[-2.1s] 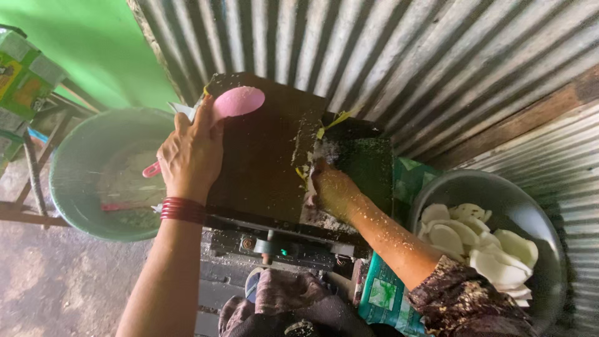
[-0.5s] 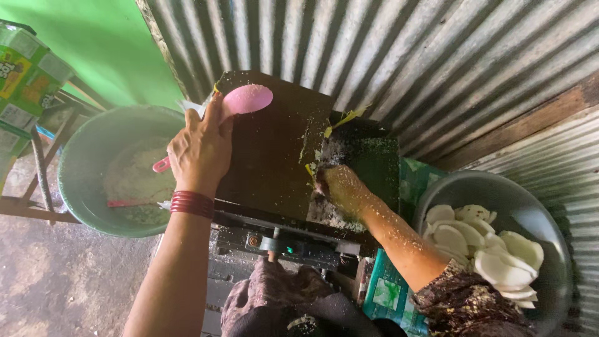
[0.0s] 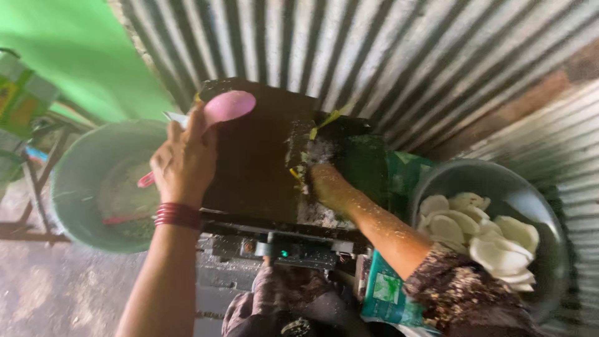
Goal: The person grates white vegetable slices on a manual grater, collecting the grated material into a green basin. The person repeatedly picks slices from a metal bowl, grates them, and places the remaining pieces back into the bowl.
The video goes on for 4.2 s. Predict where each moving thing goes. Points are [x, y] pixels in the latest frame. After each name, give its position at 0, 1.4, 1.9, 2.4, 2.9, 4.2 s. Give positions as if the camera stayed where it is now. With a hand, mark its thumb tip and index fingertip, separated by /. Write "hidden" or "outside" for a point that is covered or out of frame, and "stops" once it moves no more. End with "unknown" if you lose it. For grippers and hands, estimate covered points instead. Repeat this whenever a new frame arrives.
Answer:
handful of white coconut slices: hidden [468, 188] [315, 162] [316, 159] [312, 169] [306, 182]
right hand: [313, 181]/[312, 184] [473, 192]/[486, 185] [321, 179]/[319, 160] [328, 163]/[329, 149] [325, 182]/[318, 164] [320, 201]/[321, 187]

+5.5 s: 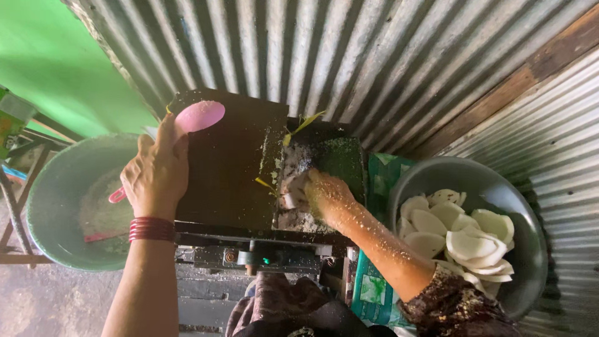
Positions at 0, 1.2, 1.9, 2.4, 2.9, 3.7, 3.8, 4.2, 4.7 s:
right hand: [307, 203]/[309, 192] [297, 210]/[298, 205] [308, 203]/[307, 198] [300, 204]/[301, 206] [296, 201]/[302, 204] [305, 202]/[304, 202] [302, 202]/[304, 202] [298, 202]/[303, 203] [292, 203]/[294, 195]

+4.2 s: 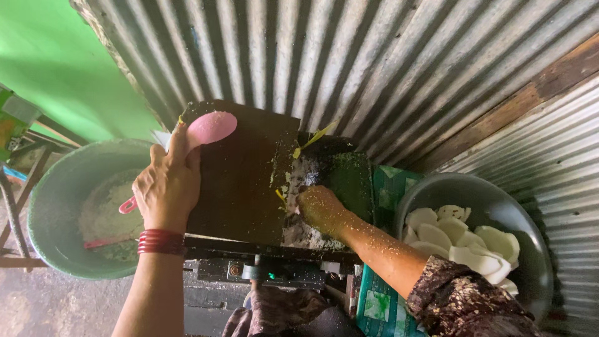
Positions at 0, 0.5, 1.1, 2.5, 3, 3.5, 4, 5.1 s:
handful of white coconut slices: [479, 263] [479, 263] [459, 261] [315, 195] [305, 191] [309, 197] [309, 225] [302, 208]
right hand: [303, 210]/[307, 211] [296, 211]/[299, 203] [433, 223]/[436, 221] [322, 206]/[326, 194] [311, 193]/[315, 184] [321, 214]/[316, 184] [328, 236]/[312, 216] [302, 227]/[311, 213]

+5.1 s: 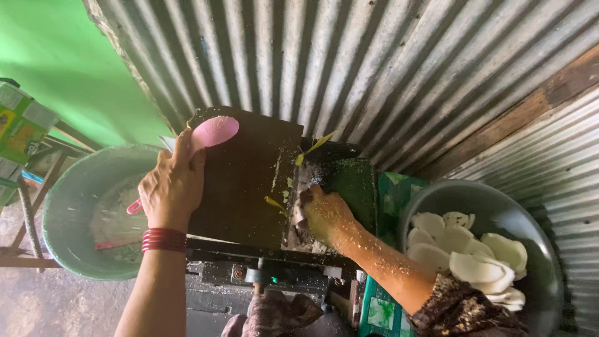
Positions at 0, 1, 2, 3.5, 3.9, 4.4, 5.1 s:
right hand: [303, 229]/[312, 214] [306, 222]/[306, 208] [304, 211]/[306, 201] [305, 218]/[307, 210] [310, 212]/[313, 208] [310, 217]/[311, 216] [295, 215]/[296, 211]

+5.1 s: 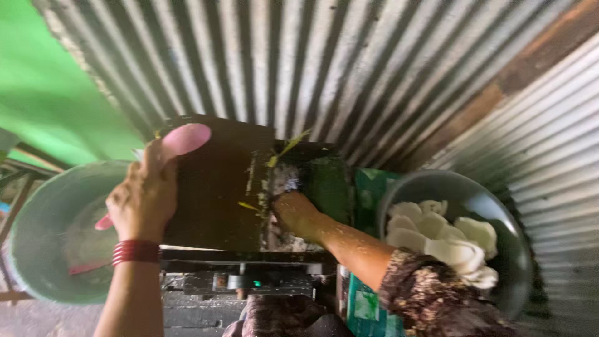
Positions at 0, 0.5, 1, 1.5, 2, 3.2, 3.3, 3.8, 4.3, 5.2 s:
white coconut slice: [406, 243] [406, 243] [396, 241] [336, 177] [274, 195] [284, 223] [276, 226] [273, 226] [267, 215] [267, 218]
left hand: [172, 159]/[152, 142] [162, 155]/[143, 139] [163, 151]/[143, 138] [161, 154]/[145, 138] [163, 161]/[145, 143] stops
right hand: [275, 218]/[276, 214] [380, 207]/[379, 202] [400, 226]/[398, 216] [351, 179]/[347, 166] [290, 203]/[282, 183] [304, 241]/[296, 215] [295, 243]/[288, 222] [294, 236]/[285, 220] [276, 215]/[280, 198] [289, 226]/[291, 220]

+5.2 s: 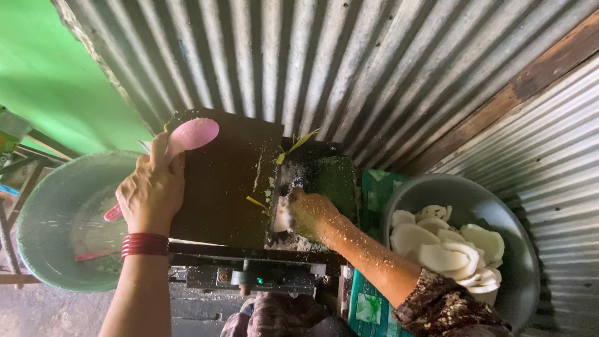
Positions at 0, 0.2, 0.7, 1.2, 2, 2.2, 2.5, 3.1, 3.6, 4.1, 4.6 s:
right hand: [299, 224]/[301, 218] [293, 227]/[297, 210] [292, 227]/[297, 212] [291, 218]/[290, 213] [291, 224]/[302, 223] [290, 223]/[300, 222] [296, 221]/[300, 220] [294, 213]/[291, 215] [289, 218]/[285, 218] [291, 219]/[291, 219] [375, 189]/[373, 187]

